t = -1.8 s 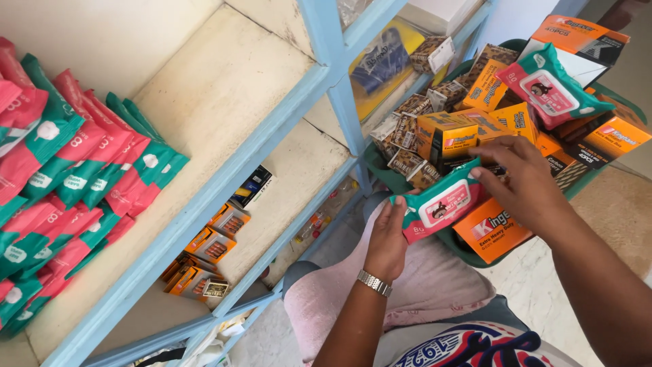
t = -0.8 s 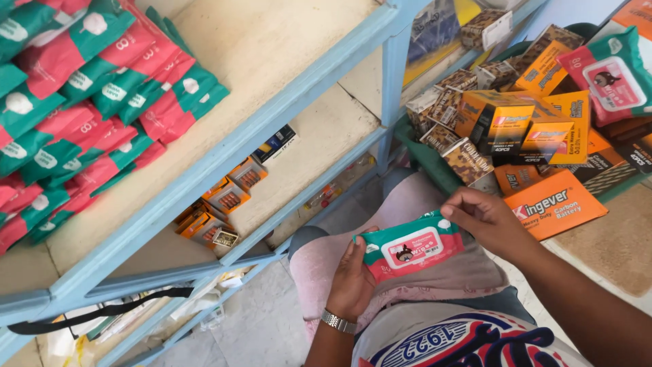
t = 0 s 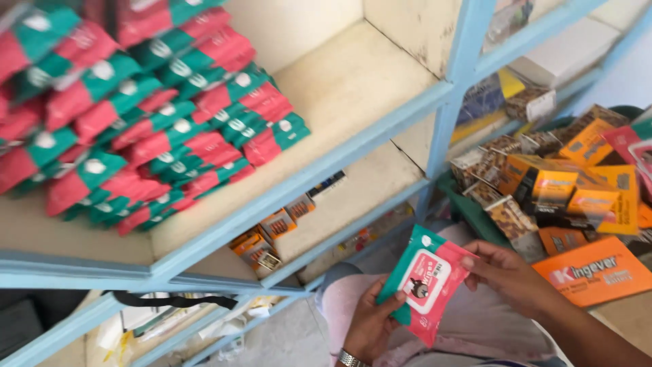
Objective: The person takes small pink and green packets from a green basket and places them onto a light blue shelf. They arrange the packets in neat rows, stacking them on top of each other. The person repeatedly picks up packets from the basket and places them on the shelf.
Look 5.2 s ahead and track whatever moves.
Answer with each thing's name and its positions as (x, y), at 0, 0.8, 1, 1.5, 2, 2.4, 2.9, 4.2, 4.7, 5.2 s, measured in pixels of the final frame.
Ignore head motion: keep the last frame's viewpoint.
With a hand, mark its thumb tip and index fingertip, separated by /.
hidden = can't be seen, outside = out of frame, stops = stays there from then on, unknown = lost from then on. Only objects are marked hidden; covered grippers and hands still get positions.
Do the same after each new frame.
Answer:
pink and green wipes packet: (426, 281) (404, 243) (390, 217) (327, 116) (256, 70) (189, 58) (165, 37) outside hidden hidden
pink and green wipes packet: (637, 152) (637, 152) (637, 152) (637, 152) (637, 152) (637, 152) (637, 152) (637, 152) (637, 152) outside
left hand: (398, 291)/(400, 276) (394, 276)/(374, 251) (384, 266)/(357, 231) (323, 197)/(288, 146) (254, 152)/(209, 95) (180, 103)/(161, 80) (129, 84)/(120, 69) (296, 172)/(309, 143) (439, 255)/(449, 240) (521, 281)/(533, 270)
right hand: (464, 260)/(456, 264) (442, 273)/(428, 243) (434, 245)/(419, 211) (393, 142)/(368, 116) (327, 81)/(300, 70) (241, 25)/(231, 7) (215, 38)/(201, 33) (353, 124)/(340, 93) (578, 185)/(566, 161) outside

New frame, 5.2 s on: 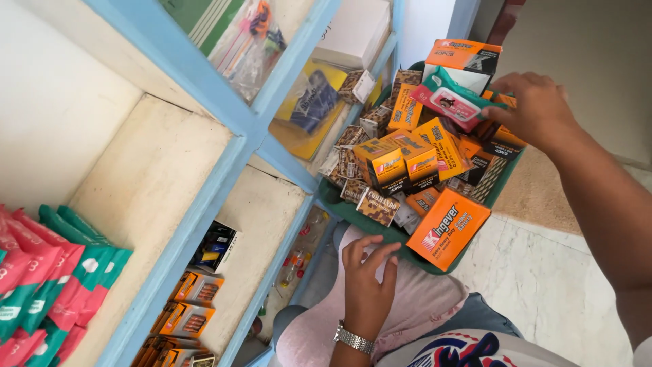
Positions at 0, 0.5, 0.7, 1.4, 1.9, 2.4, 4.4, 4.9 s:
pink and green wipes packet: (454, 101) (453, 101) (458, 102) (384, 235) (388, 253) (361, 277) hidden (271, 328)
left hand: (394, 260)/(398, 246) (400, 255)/(403, 242) (398, 253)/(400, 239) (385, 247)/(340, 214) (363, 262)/(359, 246) (320, 284)/(336, 281) unknown
right hand: (487, 109)/(498, 86) (475, 117)/(481, 106) (478, 106)/(479, 96) (427, 229)/(419, 220) (408, 225)/(410, 222) (377, 238)/(379, 237) unknown

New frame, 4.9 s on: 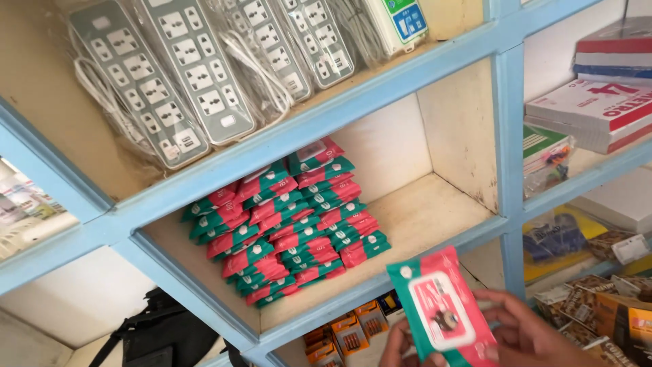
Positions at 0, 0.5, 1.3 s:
pink and green wipes packet: (441, 311) (343, 169) (316, 153)
left hand: (437, 346)/(418, 309) (341, 204)/(334, 186) (299, 169)/(293, 159)
right hand: (486, 339)/(477, 297) (385, 181)/(369, 155) (321, 153)/(333, 123)

